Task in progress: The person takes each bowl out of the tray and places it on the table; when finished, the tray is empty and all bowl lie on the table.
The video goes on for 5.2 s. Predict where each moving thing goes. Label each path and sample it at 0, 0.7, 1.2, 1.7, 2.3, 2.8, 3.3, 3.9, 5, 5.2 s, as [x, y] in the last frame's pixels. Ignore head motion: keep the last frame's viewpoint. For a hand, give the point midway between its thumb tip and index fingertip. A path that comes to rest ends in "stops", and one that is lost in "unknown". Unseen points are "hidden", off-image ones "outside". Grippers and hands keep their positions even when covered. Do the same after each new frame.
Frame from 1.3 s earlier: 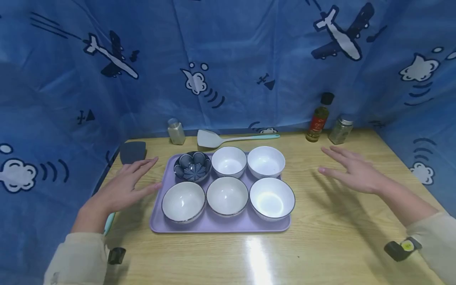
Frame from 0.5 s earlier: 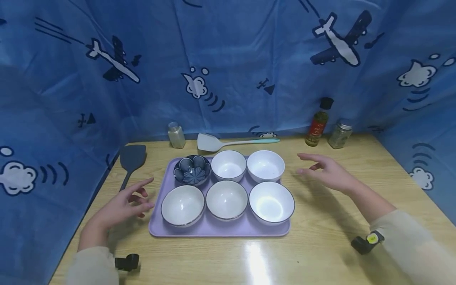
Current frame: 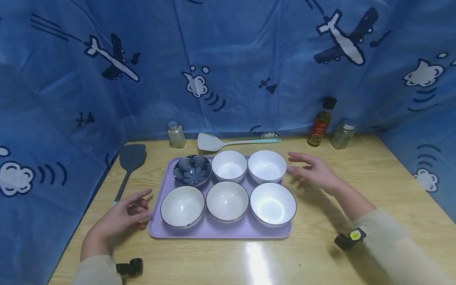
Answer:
plain white bowl: [267, 167] [267, 167] [267, 167] [270, 164] [295, 151] [297, 155] stops
left hand: [157, 199] [160, 206] stops
right hand: [286, 160] [278, 162] [278, 162] [282, 160] [305, 149] [307, 153] [304, 154] [306, 154] [293, 169] [287, 177]

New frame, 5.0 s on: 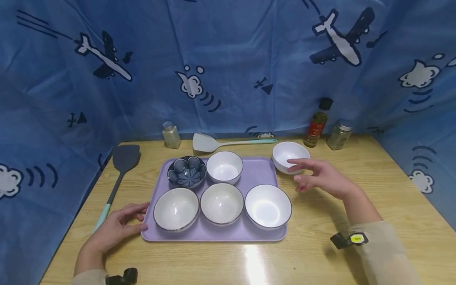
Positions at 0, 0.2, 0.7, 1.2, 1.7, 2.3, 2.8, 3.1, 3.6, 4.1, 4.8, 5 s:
large white bowl with dark rim: [268, 207] [268, 207] [268, 207] [268, 207] [270, 204] [295, 188] [318, 169] [332, 157] [336, 152] [331, 156] [329, 159] [329, 159]
right hand: [288, 170] [283, 179] [274, 191] [273, 191] [275, 188] [300, 172] [325, 159] [339, 151] [344, 149] [338, 152] [336, 156] [341, 155]

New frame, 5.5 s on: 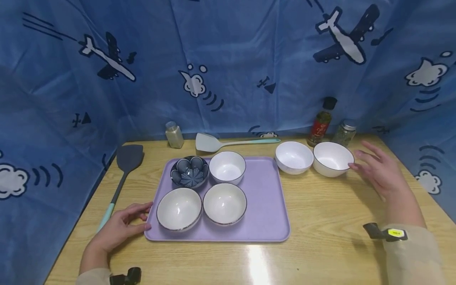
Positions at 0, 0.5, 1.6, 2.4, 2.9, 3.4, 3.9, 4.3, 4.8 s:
white bowl with dark rim: [227, 168] [227, 168] [227, 168] [227, 168] [227, 168] [227, 168] [231, 166] [241, 164] [255, 168]
right hand: [351, 147] [335, 146] [279, 152] [247, 160] [240, 161] [240, 161] [244, 160] [254, 159] [268, 162]

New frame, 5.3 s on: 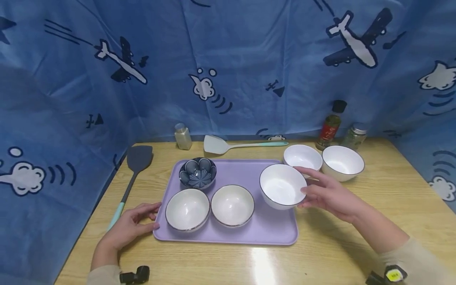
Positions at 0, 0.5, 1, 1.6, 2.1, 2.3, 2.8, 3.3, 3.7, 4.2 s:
white bowl with dark rim: [283, 186] [304, 192] [312, 192] stops
right hand: [294, 177] [314, 180] [321, 180] [321, 182] [325, 180] [326, 180] [316, 173] [287, 173] [262, 179] [247, 186]

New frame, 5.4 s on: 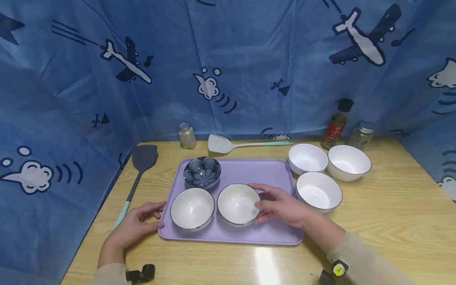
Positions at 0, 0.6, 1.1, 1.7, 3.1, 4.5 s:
cream bowl with brown rim: [239, 205] [256, 202] [282, 198] [324, 195] [370, 189] [367, 197]
right hand: [251, 193] [268, 190] [293, 184] [331, 179] [375, 176] [374, 183]

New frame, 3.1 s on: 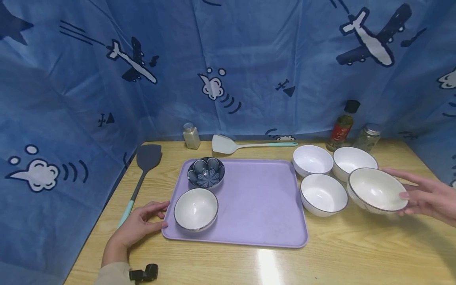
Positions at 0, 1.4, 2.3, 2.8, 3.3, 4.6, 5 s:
cream bowl with brown rim: [377, 192] [373, 200] stops
right hand: [382, 179] [380, 186] [373, 177] [348, 179] [322, 178] [251, 168] [237, 167]

